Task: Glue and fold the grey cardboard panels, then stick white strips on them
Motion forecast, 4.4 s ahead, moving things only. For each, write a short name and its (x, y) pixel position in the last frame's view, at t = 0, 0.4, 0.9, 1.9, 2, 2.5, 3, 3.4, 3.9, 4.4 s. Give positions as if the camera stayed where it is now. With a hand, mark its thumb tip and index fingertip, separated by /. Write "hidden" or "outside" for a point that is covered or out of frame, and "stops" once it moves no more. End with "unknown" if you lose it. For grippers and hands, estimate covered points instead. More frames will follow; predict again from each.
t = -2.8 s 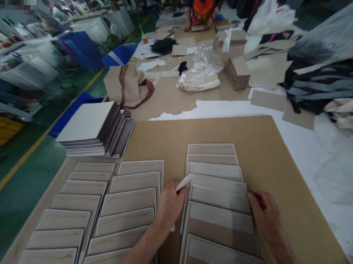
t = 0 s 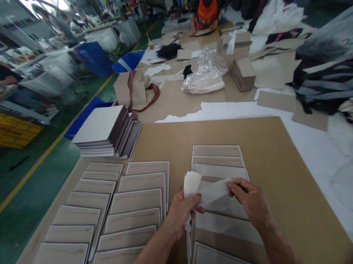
bunch of white strips: (191, 187) (186, 168) (192, 154) (198, 184) (197, 184) (197, 186) (197, 190) (196, 197) (190, 165) (185, 157)
white strip: (221, 172) (221, 172) (221, 172) (221, 172) (221, 172) (218, 171) (217, 173) (216, 178) stops
white strip: (213, 191) (216, 173) (217, 162) (222, 188) (222, 188) (220, 186) (220, 187) (219, 193) (219, 172) (216, 165)
left hand: (203, 194)/(201, 197) (196, 174)/(194, 174) (198, 160)/(196, 161) (198, 189)/(200, 184) (198, 190)/(200, 184) (196, 190)/(199, 187) (197, 195)/(200, 190) (196, 202)/(199, 196) (196, 170)/(196, 172) (193, 163)/(190, 160)
right hand: (227, 183)/(226, 188) (236, 172)/(238, 176) (238, 159)/(241, 162) (243, 184)/(245, 187) (243, 184)/(245, 187) (240, 180)/(242, 184) (240, 179)/(241, 183) (239, 183)/(240, 187) (243, 169)/(245, 172) (238, 164)/(240, 168)

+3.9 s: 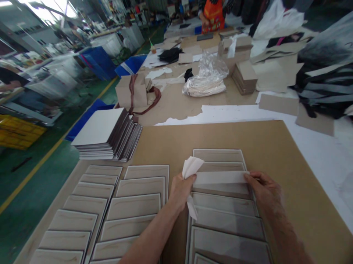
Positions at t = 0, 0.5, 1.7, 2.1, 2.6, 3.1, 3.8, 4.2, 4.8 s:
bunch of white strips: (191, 169) (186, 160) (188, 159) (188, 159) (191, 158) (192, 161) (209, 181) (203, 176) (202, 175)
white strip: (220, 177) (217, 170) (217, 168) (216, 168) (218, 167) (215, 168) (218, 167) stops
left hand: (196, 175)/(197, 177) (194, 167)/(191, 164) (193, 165)/(191, 163) (193, 165)/(191, 163) (192, 163)/(192, 164) (194, 168)/(193, 168) (223, 185)/(220, 188) (217, 180)/(213, 178) (217, 182)/(212, 177)
right hand: (246, 175)/(248, 178) (240, 169)/(242, 173) (240, 166)/(241, 171) (239, 165)/(240, 170) (243, 164)/(245, 167) (236, 168)/(236, 168) (221, 169)/(224, 177) (230, 170)/(227, 174) (226, 177)/(228, 174)

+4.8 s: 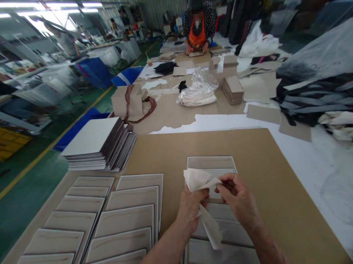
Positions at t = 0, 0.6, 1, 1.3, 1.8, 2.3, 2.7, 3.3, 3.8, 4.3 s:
bunch of white strips: (195, 183) (182, 173) (181, 172) (153, 174) (185, 187) (197, 199) (192, 189) (176, 172) (184, 159) (185, 158)
white strip: (210, 181) (213, 175) (212, 173) (214, 212) (198, 223) (200, 217) (204, 197) (210, 174) (211, 163) (210, 163)
left hand: (210, 190)/(205, 184) (196, 179)/(193, 177) (195, 178)/(192, 180) (171, 169)/(171, 174) (195, 186)/(215, 203) (216, 212)/(214, 206) (209, 202)/(211, 203) (189, 172)/(186, 175) (189, 159)/(189, 163) (191, 160)/(189, 164)
right hand: (217, 184)/(220, 181) (232, 168)/(232, 172) (231, 167)/(234, 174) (229, 193)/(225, 206) (206, 187)/(203, 190) (205, 193)/(207, 191) (214, 183)/(208, 185) (231, 170)/(233, 172) (230, 161)/(232, 164) (229, 159)/(231, 163)

